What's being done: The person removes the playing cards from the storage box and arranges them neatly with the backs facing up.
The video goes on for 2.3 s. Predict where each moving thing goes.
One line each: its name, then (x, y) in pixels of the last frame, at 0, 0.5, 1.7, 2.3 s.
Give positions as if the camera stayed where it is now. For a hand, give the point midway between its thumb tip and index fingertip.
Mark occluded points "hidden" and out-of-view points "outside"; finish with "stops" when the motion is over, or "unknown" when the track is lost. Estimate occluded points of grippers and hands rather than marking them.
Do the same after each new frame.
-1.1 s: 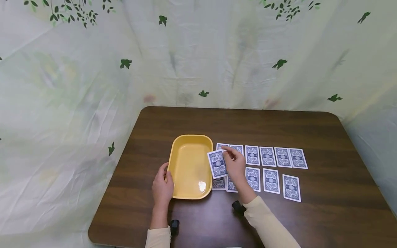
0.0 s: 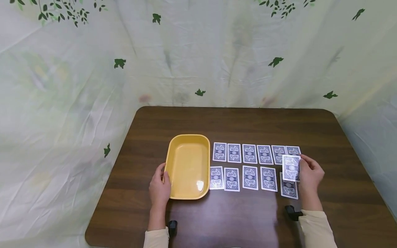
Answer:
blue-backed playing card: (291, 168) (311, 181) (309, 187) (309, 188)
right hand: (295, 156) (314, 170) (309, 178) (308, 182)

